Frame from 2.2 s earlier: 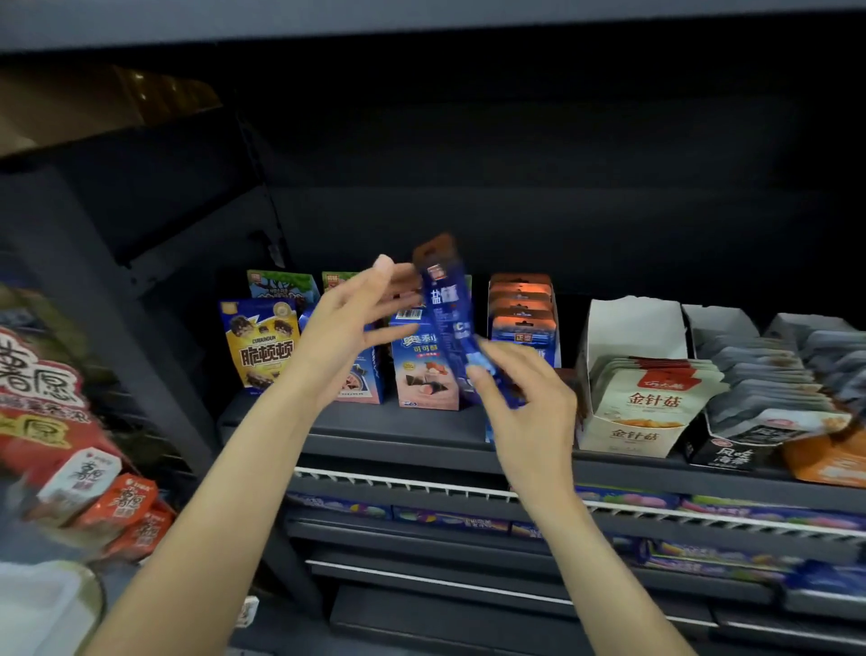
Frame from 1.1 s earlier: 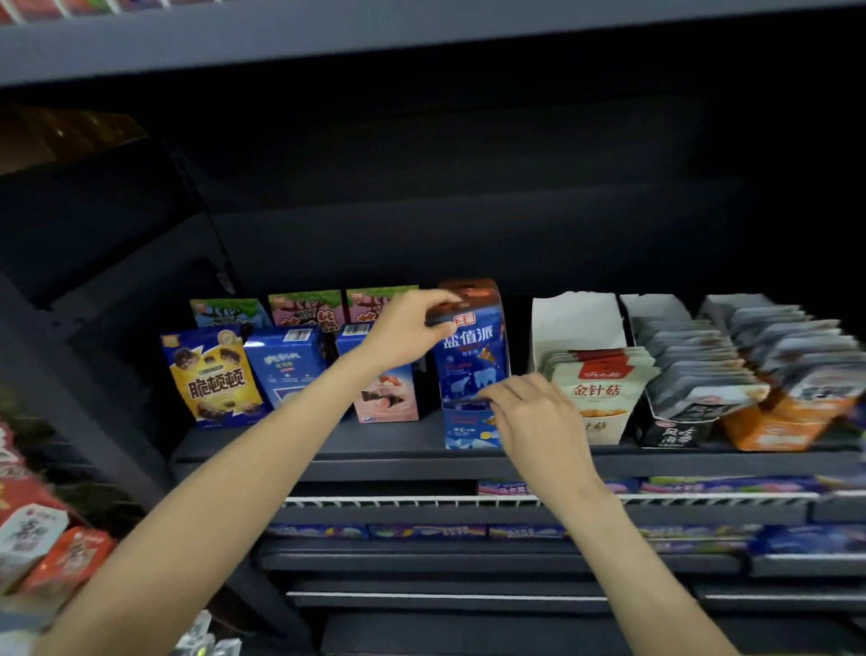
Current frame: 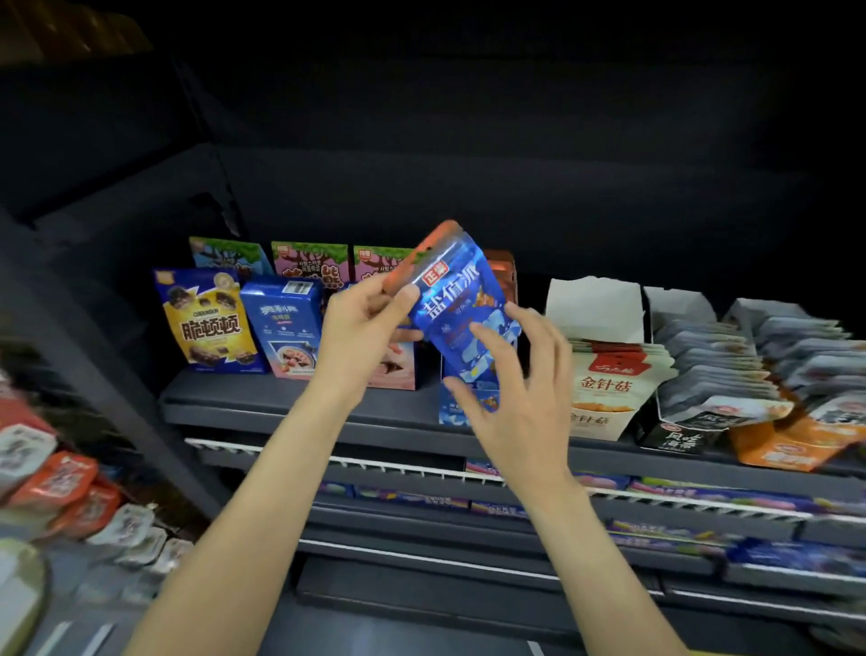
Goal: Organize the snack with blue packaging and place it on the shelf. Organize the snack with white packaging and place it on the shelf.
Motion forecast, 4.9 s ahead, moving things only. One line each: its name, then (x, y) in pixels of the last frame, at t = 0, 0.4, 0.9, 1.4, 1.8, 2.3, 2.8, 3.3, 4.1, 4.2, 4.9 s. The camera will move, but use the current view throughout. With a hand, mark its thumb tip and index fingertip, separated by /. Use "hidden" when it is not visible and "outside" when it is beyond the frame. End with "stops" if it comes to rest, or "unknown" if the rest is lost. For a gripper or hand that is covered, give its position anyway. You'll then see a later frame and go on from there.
blue snack pouch with orange top: (457, 303) (451, 326) (428, 388) (399, 389) (463, 312) (482, 353) (486, 353) (507, 351) stops
white enoki mushroom snack pouch: hidden hidden hidden hidden hidden hidden hidden hidden (608, 355) (605, 356) (628, 335)
left hand: (414, 289)/(423, 277) (378, 293)/(410, 288) (324, 345)/(359, 332) (358, 383)/(354, 352) (425, 285)/(432, 259) (461, 349)/(487, 302) (481, 325)/(489, 277) (579, 373)/(590, 323) (573, 368)/(581, 352) (572, 370)/(580, 354) (563, 328)/(564, 305)
right hand: (460, 363)/(489, 319) (489, 365)/(489, 337) (456, 425)/(466, 392) (423, 467)/(409, 431) (486, 435)/(491, 389) (496, 428)/(493, 389) (523, 404)/(511, 372) (649, 322)/(633, 307) (601, 341)/(596, 350) (594, 345)/(585, 349) (627, 325)/(615, 323)

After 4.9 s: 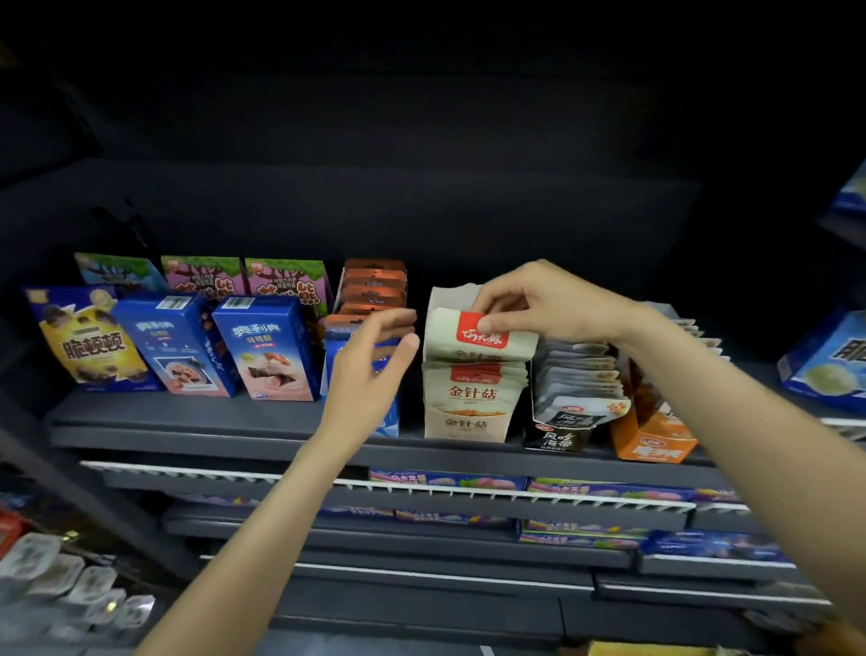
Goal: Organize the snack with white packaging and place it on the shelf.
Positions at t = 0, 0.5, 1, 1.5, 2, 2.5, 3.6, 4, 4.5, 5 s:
white enoki mushroom snack pouch: (479, 341) (499, 267) (450, 267) (430, 261) (448, 254) (492, 199) (467, 322) stops
left hand: (417, 336)/(420, 313) (424, 300)/(423, 284) (374, 280)/(369, 268) (398, 344)/(394, 281) (386, 294)/(388, 266) (402, 268)/(422, 269) (434, 346)/(448, 347) (440, 338)/(452, 332) stops
right hand: (476, 331)/(467, 329) (555, 230)/(552, 220) (558, 233)/(534, 251) (495, 213)/(484, 199) (517, 207)/(502, 190) (558, 193)/(560, 194) (472, 292)/(482, 264) (488, 314)/(477, 307) (481, 313)/(476, 291) (483, 295)/(471, 288)

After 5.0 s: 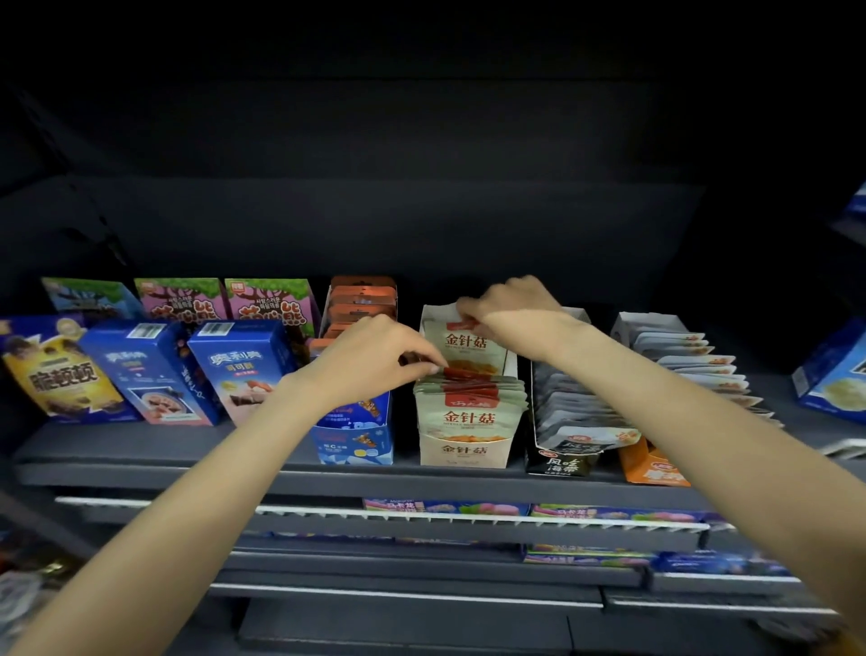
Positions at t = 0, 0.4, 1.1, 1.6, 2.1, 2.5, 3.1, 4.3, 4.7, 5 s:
white enoki mushroom snack pouch: (464, 344) (465, 337) (464, 365) (464, 365) (464, 365) (464, 365) (464, 365) (464, 365) hidden hidden
white enoki mushroom snack pouch: (467, 379) (466, 371) (501, 278) (556, 293) (541, 286) (557, 303) (554, 290) (488, 286) (461, 346) (458, 345)
left hand: (438, 365)/(450, 360) (437, 357)/(448, 350) (435, 310)/(431, 290) (436, 285)/(464, 299) (467, 315)/(470, 297) (477, 353)/(479, 299) (475, 343)/(475, 292) (428, 305)/(438, 296) (428, 334)/(445, 304) (435, 313)/(440, 302)
right hand: (478, 313)/(465, 305) (479, 322)/(470, 298) (535, 257)/(543, 242) (607, 264)/(610, 256) (622, 255)/(614, 259) (604, 276)/(601, 259) (613, 271)/(599, 249) (521, 249)/(522, 252) (468, 318)/(476, 307) (476, 309)/(481, 301)

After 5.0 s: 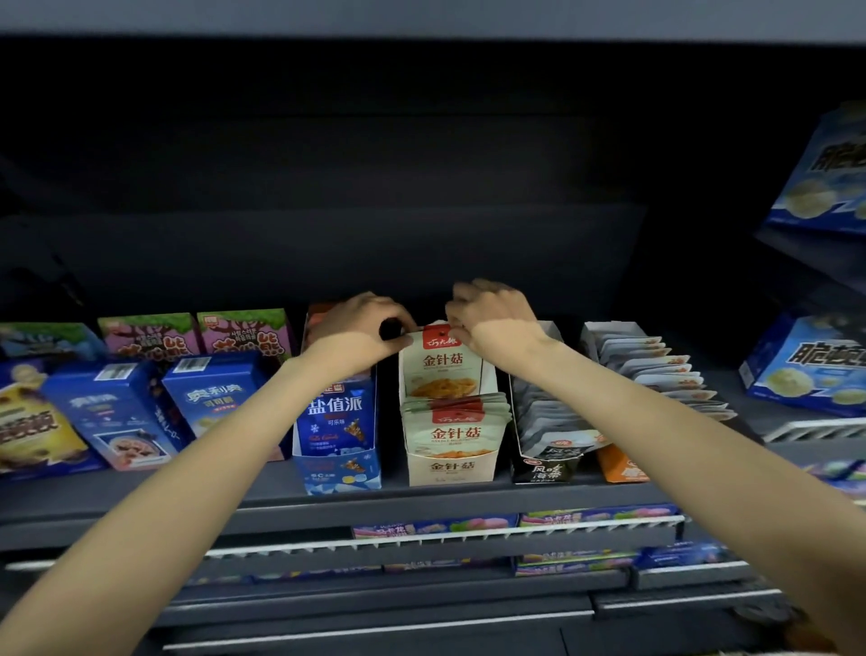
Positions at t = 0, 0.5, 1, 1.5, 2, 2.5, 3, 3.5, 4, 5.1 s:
white enoki mushroom snack pouch: hidden hidden hidden (449, 394) (449, 390) (456, 387) (454, 363) (518, 284) (528, 289) (530, 302)
left hand: (415, 334)/(418, 323) (420, 330)/(419, 311) (430, 361)/(429, 344) (424, 387)/(437, 367) (429, 337)/(441, 341) (423, 359)/(427, 340) (408, 340)/(420, 322) (419, 341)/(424, 337) (469, 326)/(464, 319) (461, 349)/(472, 327)
right hand: (454, 328)/(457, 319) (459, 334)/(460, 313) (470, 381)/(456, 380) (471, 395)/(454, 382) (465, 388)/(462, 380) (469, 382)/(463, 385) (469, 346)/(459, 352) (571, 254)/(557, 248) (592, 271)/(588, 262) (580, 279)/(581, 271)

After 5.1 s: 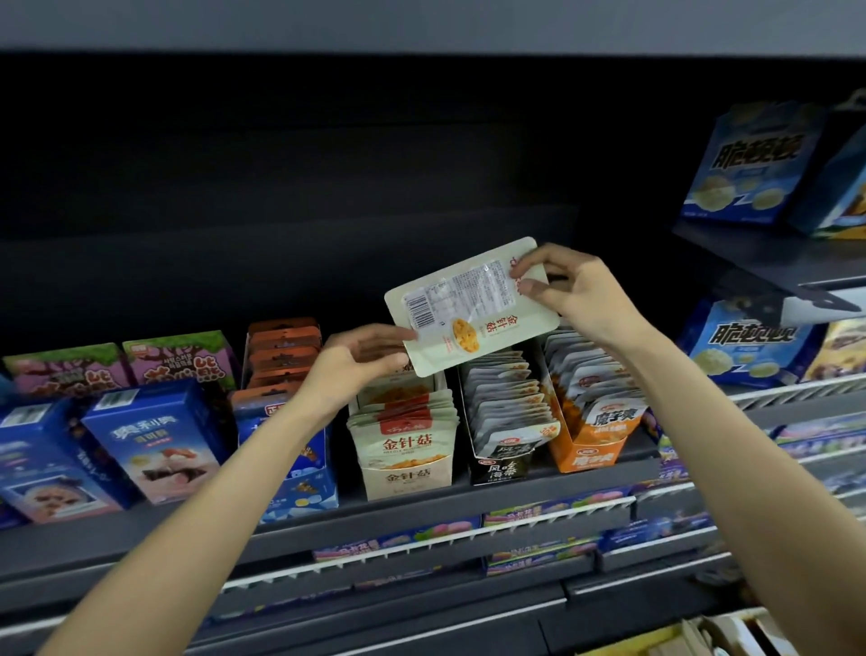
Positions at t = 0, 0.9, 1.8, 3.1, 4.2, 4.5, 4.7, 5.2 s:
white enoki mushroom snack pouch: (471, 306) (459, 269) (392, 369) (394, 382) stops
white enoki mushroom snack pouch: hidden hidden hidden (444, 292) (460, 314) (460, 301) (465, 306) (450, 308)
left hand: (407, 357)/(415, 335) (362, 339)/(366, 335) (358, 340)/(360, 334) (366, 359)/(378, 335) (379, 357)/(388, 331) (390, 347)/(391, 329) (397, 341)/(402, 348) (392, 345)/(385, 360)
right hand: (515, 281)/(513, 272) (498, 235)/(499, 237) (397, 334)/(403, 323) (479, 269)/(477, 266) (521, 299)/(508, 309) (517, 289)/(505, 275) (506, 255)/(507, 258) (490, 258)/(488, 258)

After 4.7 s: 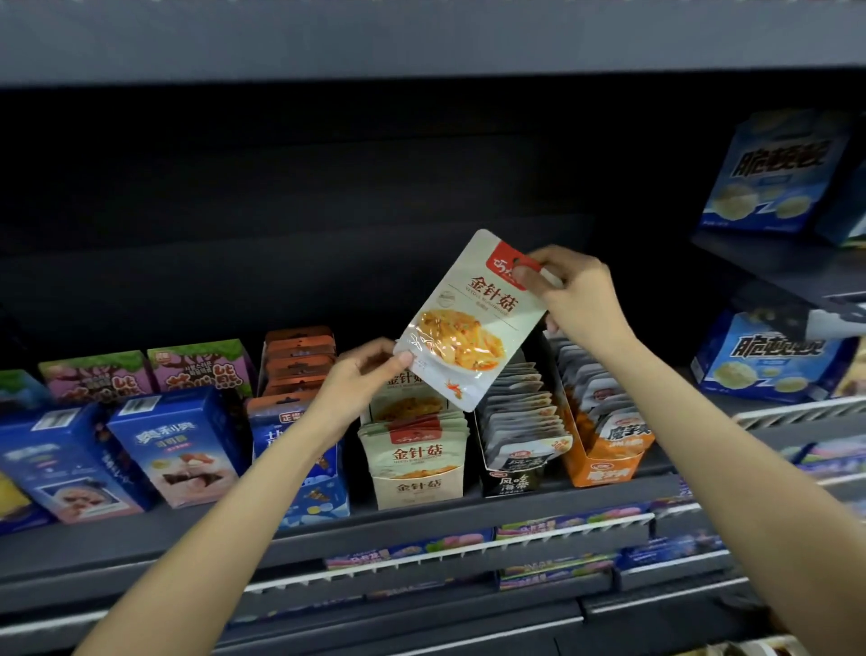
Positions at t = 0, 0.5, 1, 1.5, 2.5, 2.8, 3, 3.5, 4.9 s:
white enoki mushroom snack pouch: (474, 319) (458, 321) (414, 379) (399, 382) (400, 402) stops
white enoki mushroom snack pouch: hidden hidden hidden hidden (416, 410) (422, 365) (447, 313) (457, 313) (467, 325)
left hand: (409, 352)/(413, 359) (404, 355)/(397, 370) (355, 370)/(370, 358) (362, 370)/(369, 359) (379, 389)/(393, 376) (371, 372)/(384, 358) (378, 378)/(390, 348) (403, 356)/(405, 351) (415, 387)/(401, 335)
right hand: (517, 266)/(518, 269) (502, 270)/(500, 269) (442, 333)/(430, 335) (412, 345)/(407, 311) (446, 404)/(441, 399) (457, 326)/(460, 325) (499, 266)/(505, 267) (519, 279)/(519, 283) (521, 275)/(512, 258)

